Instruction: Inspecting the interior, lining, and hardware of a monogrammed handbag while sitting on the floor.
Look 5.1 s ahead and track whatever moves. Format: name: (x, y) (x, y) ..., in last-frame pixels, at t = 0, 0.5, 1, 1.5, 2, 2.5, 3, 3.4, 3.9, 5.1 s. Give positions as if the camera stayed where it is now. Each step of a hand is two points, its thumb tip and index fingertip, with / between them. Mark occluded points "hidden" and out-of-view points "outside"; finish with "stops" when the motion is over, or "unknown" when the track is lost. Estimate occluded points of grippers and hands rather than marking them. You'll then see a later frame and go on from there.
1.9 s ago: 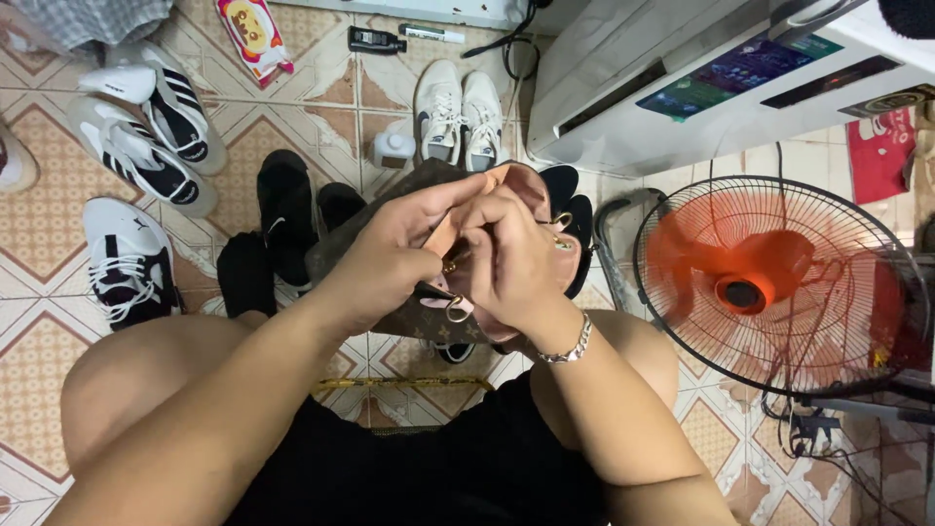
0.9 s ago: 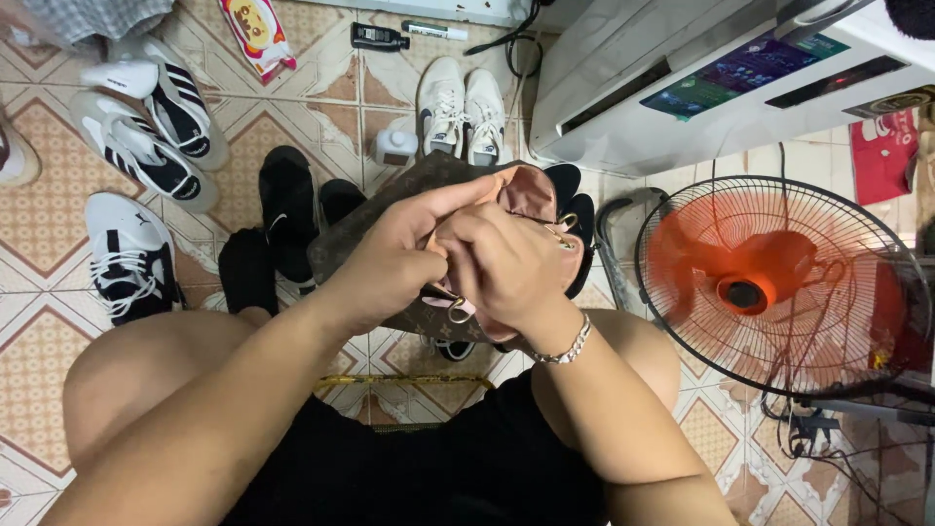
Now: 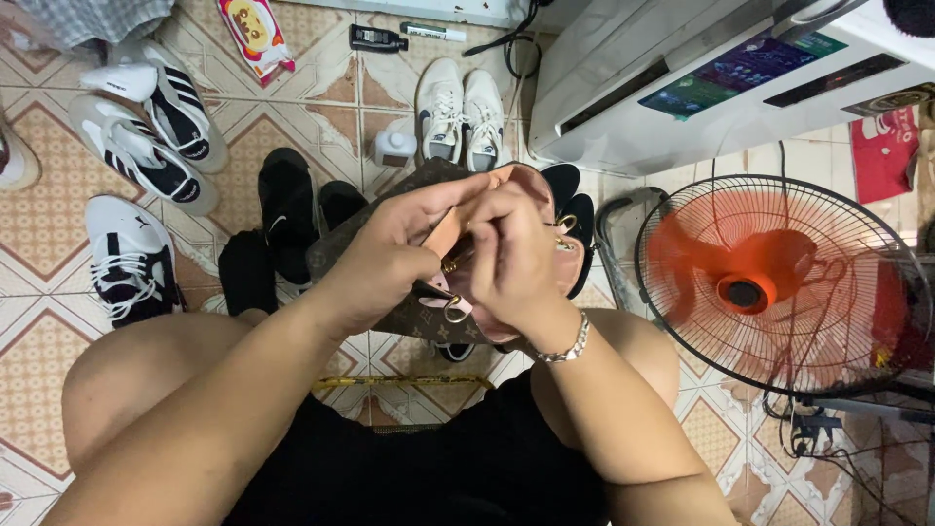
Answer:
brown monogram handbag with pink lining: (450, 251) (449, 250) (450, 247) (449, 246) (451, 244) (457, 244) (464, 243) (475, 234) (453, 277) (358, 179)
left hand: (436, 268)/(492, 180) (434, 266)/(489, 182) (439, 264)/(488, 179) (439, 263)/(489, 178) (432, 259)/(490, 173) (428, 257)/(488, 176) (424, 259)/(490, 169) (420, 253)/(484, 161) (420, 222)/(460, 187) (445, 198)/(444, 189)
right hand: (469, 220)/(473, 220) (452, 234)/(457, 229) (441, 245)/(446, 237) (442, 243)/(449, 235) (448, 239)/(451, 231) (472, 231)/(473, 226) (590, 167)/(590, 170) (623, 127)/(634, 113) (527, 194)/(519, 198) (497, 205)/(481, 212)

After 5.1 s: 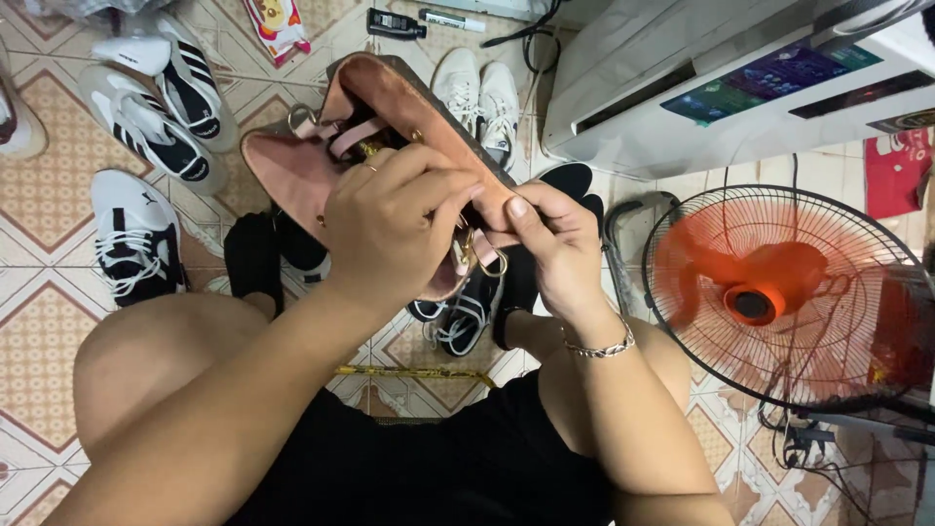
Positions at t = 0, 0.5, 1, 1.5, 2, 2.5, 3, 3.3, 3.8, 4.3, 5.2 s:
brown monogram handbag with pink lining: (380, 168) (378, 205) (384, 204) (389, 203) (393, 212) stops
left hand: (468, 191)/(469, 183) (464, 191)/(463, 177) (472, 206)/(477, 186) (472, 200)/(472, 185) (472, 211)/(477, 191) (479, 232)/(485, 196) (479, 209)/(478, 190) (489, 245)/(481, 200) (477, 208)/(477, 188) (488, 237)/(485, 198) (477, 217)/(482, 194)
right hand: (517, 201)/(500, 208) (519, 207)/(502, 214) (522, 211)/(504, 213) (530, 210)/(513, 216) (531, 212)/(512, 217) (528, 214)/(511, 220) (533, 210)/(514, 216) (528, 214)/(512, 221) (533, 211)/(516, 219) (531, 211)/(515, 215) (540, 210)/(523, 211)

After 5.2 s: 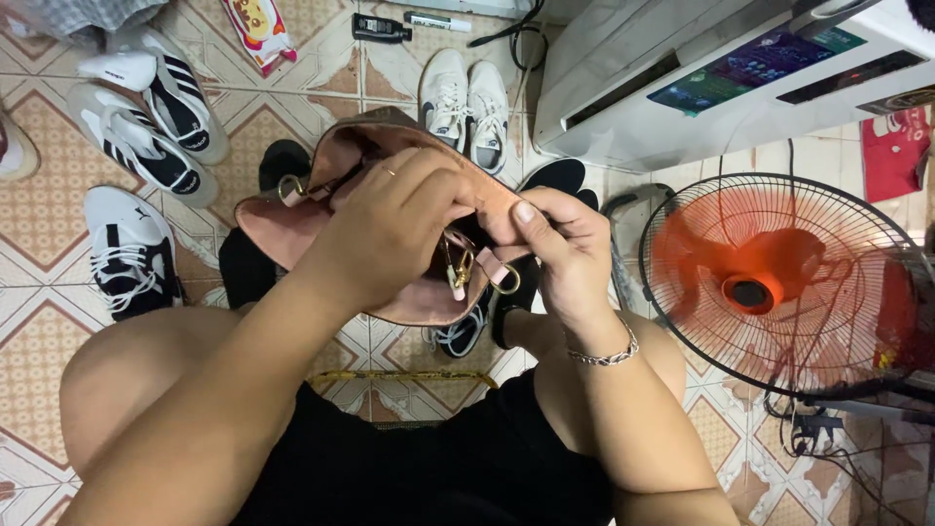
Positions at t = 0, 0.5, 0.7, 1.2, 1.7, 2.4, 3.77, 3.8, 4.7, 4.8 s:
brown monogram handbag with pink lining: (380, 213) (378, 216) (379, 220) (378, 221) (377, 218) (376, 219) (370, 225) (370, 225) (376, 239) (374, 239)
left hand: (460, 217)/(464, 194) (465, 234)/(464, 200) (456, 208)/(462, 194) (478, 242)/(472, 202) (465, 225)/(472, 201) (471, 230)/(482, 202) (475, 236)/(475, 204) (475, 240)/(475, 205) (468, 232)/(476, 201) (469, 231)/(476, 199)
right hand: (525, 207)/(509, 210) (516, 211)/(499, 220) (521, 209)/(504, 213) (511, 213)/(495, 221) (512, 214)/(495, 223) (509, 215)/(492, 222) (496, 221)/(479, 221) (494, 223)/(479, 222) (504, 225)/(487, 230) (502, 226)/(485, 229)

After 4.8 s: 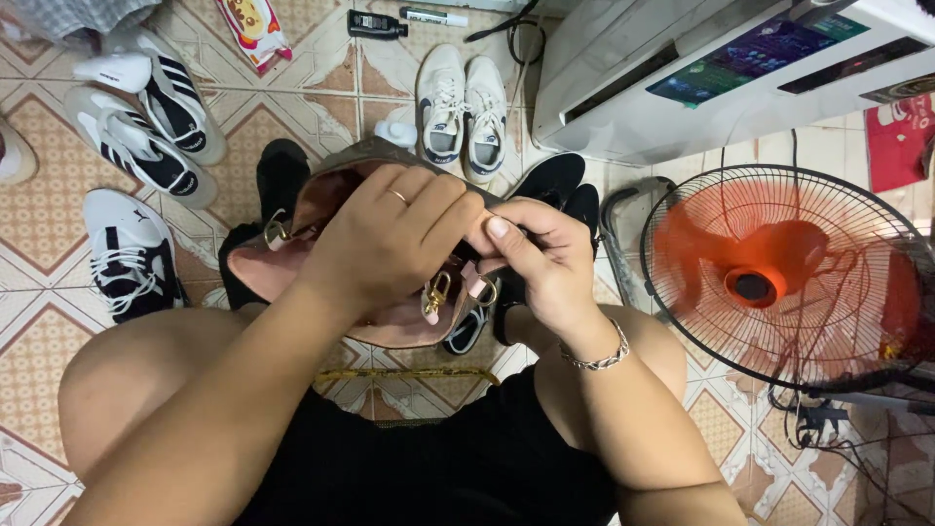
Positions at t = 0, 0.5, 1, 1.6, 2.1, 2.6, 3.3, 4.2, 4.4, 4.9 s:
brown monogram handbag with pink lining: (368, 240) (380, 217) (372, 231) (376, 221) (387, 220) (385, 217) (379, 222) (381, 223) (414, 217) (470, 237)
left hand: (463, 229)/(469, 198) (455, 197)/(449, 186) (464, 220)/(468, 195) (456, 212)/(459, 196) (410, 173)/(408, 175) (457, 210)/(475, 175) (460, 209)/(454, 193) (449, 192)/(440, 179) (423, 146)/(403, 107) (411, 161)/(407, 174)
right hand: (497, 224)/(481, 227) (513, 211)/(498, 215) (503, 216)/(488, 221) (511, 210)/(496, 221) (527, 204)/(512, 206) (530, 200)/(515, 204) (520, 206)/(505, 209) (527, 203)/(512, 209) (545, 189)/(532, 195) (570, 153)/(554, 164)

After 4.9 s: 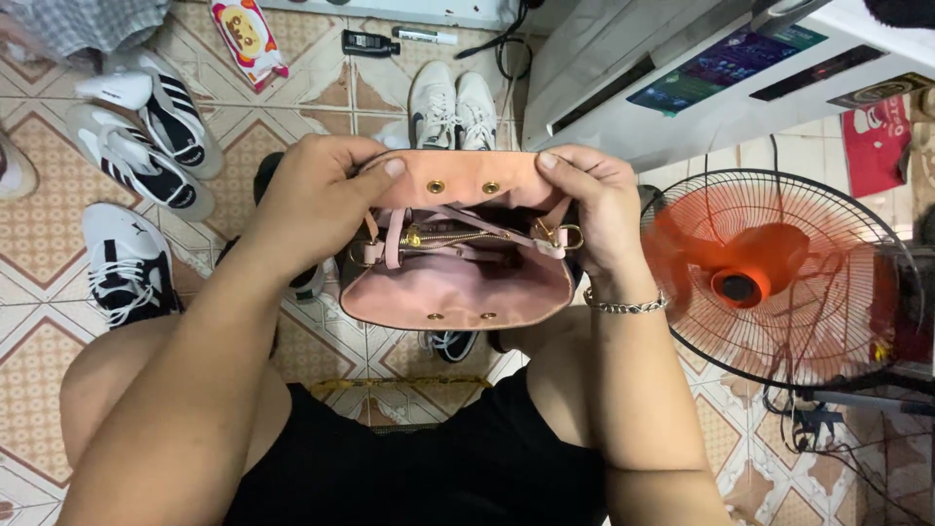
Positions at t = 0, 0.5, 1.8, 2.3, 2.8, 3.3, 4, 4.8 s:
brown monogram handbag with pink lining: (456, 240) (455, 244) (441, 240) (442, 240) (433, 252) (388, 249) (409, 223) (445, 193)
left hand: (398, 168)/(394, 181) (385, 164)/(394, 192) (396, 180)/(396, 199) (395, 180)/(394, 197) (385, 186)/(383, 201) (378, 184)/(377, 187) (375, 176)/(403, 157) (393, 161)/(385, 118)
right hand: (548, 159)/(534, 169) (539, 148)/(527, 167) (473, 172)/(482, 162) (485, 166)/(490, 161) (468, 188)/(482, 169) (463, 237)/(428, 210) (514, 196)/(483, 174) (532, 171)/(538, 146)

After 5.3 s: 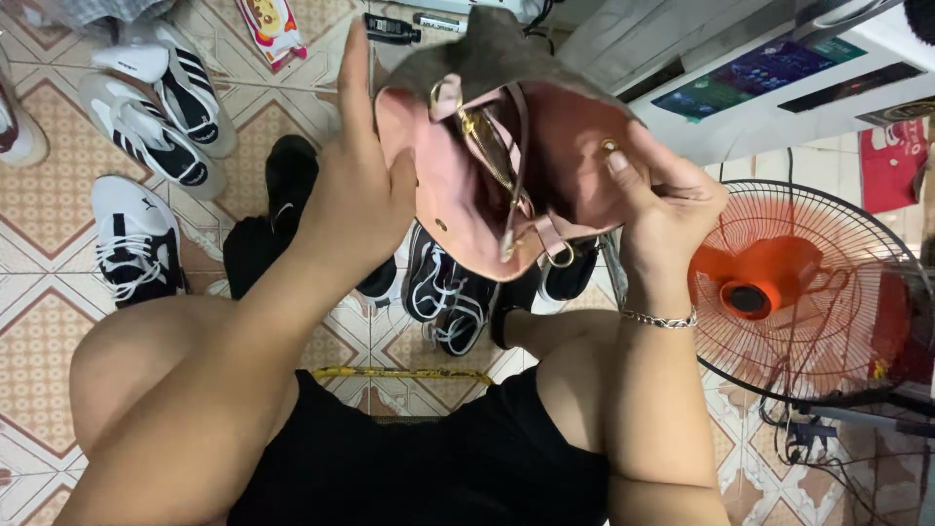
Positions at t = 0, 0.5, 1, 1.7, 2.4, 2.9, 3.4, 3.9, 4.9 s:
brown monogram handbag with pink lining: (504, 153) (504, 145) (493, 168) (479, 170) (482, 182) (442, 191) (472, 183) (497, 180) (526, 179)
left hand: (410, 158)/(347, 51) (398, 156)/(440, 107) (380, 142)/(405, 85) (378, 154)/(395, 92) (385, 164)/(403, 106) (392, 176)/(413, 118) (363, 145)/(396, 91) (396, 159)/(441, 72) (455, 184)/(464, 89)
right hand: (612, 160)/(632, 131) (616, 152)/(639, 122) (590, 160)/(603, 133) (573, 170)/(579, 139) (587, 169)/(614, 143) (517, 172)/(527, 178) (582, 145)/(581, 162) (617, 167)/(606, 179) (639, 174)/(632, 183)

